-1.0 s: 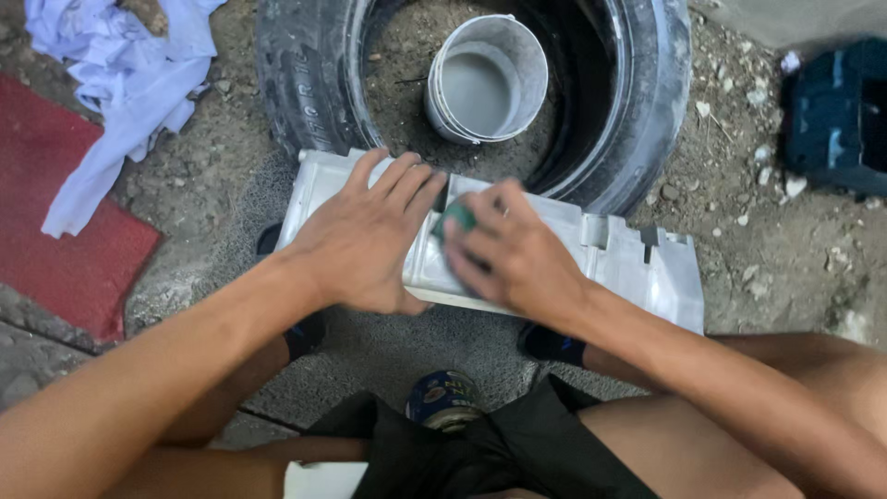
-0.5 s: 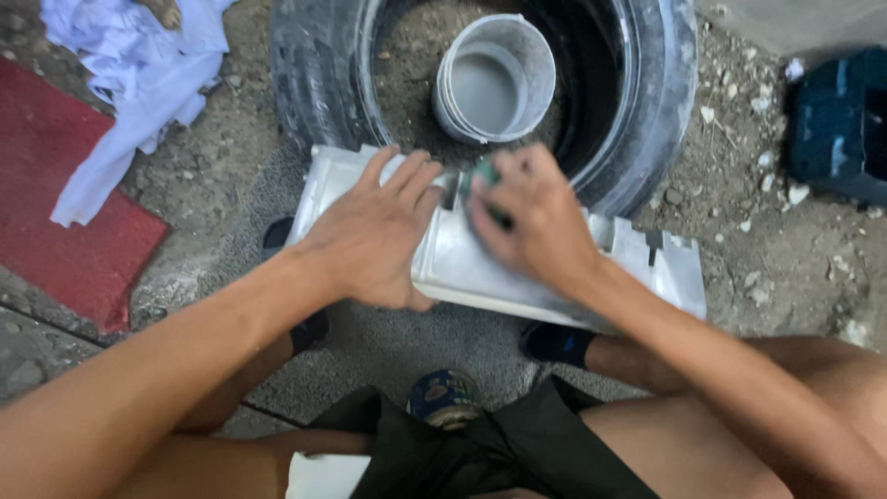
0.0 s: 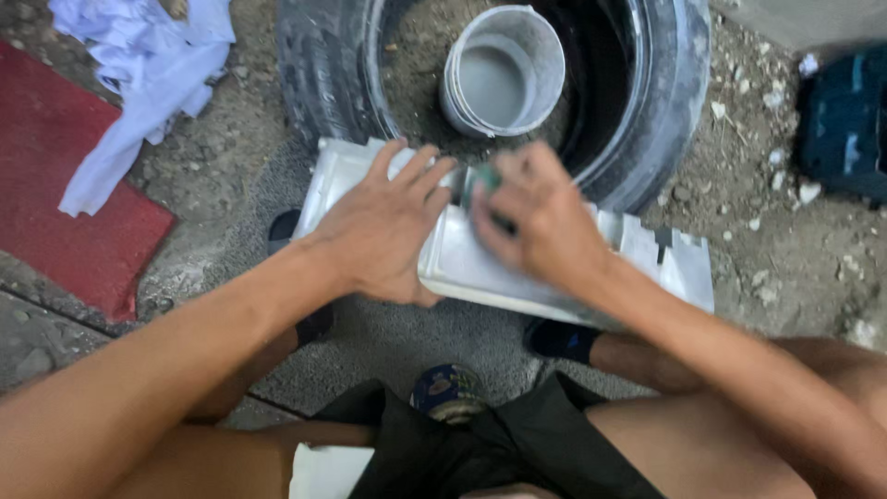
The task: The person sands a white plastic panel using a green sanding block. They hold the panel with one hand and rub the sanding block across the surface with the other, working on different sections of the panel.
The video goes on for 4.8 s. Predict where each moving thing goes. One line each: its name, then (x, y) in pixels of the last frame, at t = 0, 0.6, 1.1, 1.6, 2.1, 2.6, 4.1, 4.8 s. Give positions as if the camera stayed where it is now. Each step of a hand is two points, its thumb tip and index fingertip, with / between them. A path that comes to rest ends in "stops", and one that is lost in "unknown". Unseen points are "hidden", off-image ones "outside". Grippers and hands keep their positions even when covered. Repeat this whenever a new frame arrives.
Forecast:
green sanding block: (486, 187) (477, 201) (461, 230) (457, 230) (450, 257) (466, 269) (489, 244) (572, 235)
white plastic panel: (506, 238) (502, 242) (503, 246) (502, 247) (502, 251) (500, 252) (492, 247) (491, 252)
left hand: (429, 304)/(441, 185) (430, 306)/(442, 187) (425, 306)/(437, 189) (423, 301)/(428, 183) (423, 303)/(432, 189) (427, 306)/(436, 190) (423, 313)/(434, 191) (412, 313)/(424, 201)
right hand: (482, 218)/(483, 205) (480, 216)/(484, 208) (465, 233)/(466, 213) (466, 248)/(468, 232) (466, 284)/(451, 257) (483, 302)/(464, 277) (512, 274)/(510, 258) (565, 273)/(565, 249)

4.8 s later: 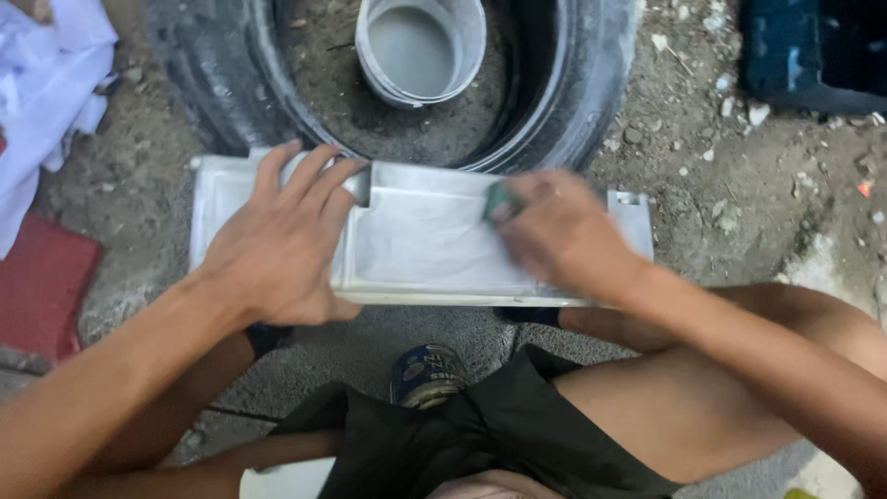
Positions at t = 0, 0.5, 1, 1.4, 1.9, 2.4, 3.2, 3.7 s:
green sanding block: (500, 202) (452, 195) (492, 173) (371, 150) (379, 167) (385, 162) (360, 161) (504, 192)
right hand: (501, 242)/(494, 219) (444, 222)/(442, 202) (484, 203)/(485, 180) (379, 185)/(379, 170) (379, 196)/(381, 179) (378, 190)/(382, 175) (377, 194)/(375, 173) (502, 215)/(513, 199)

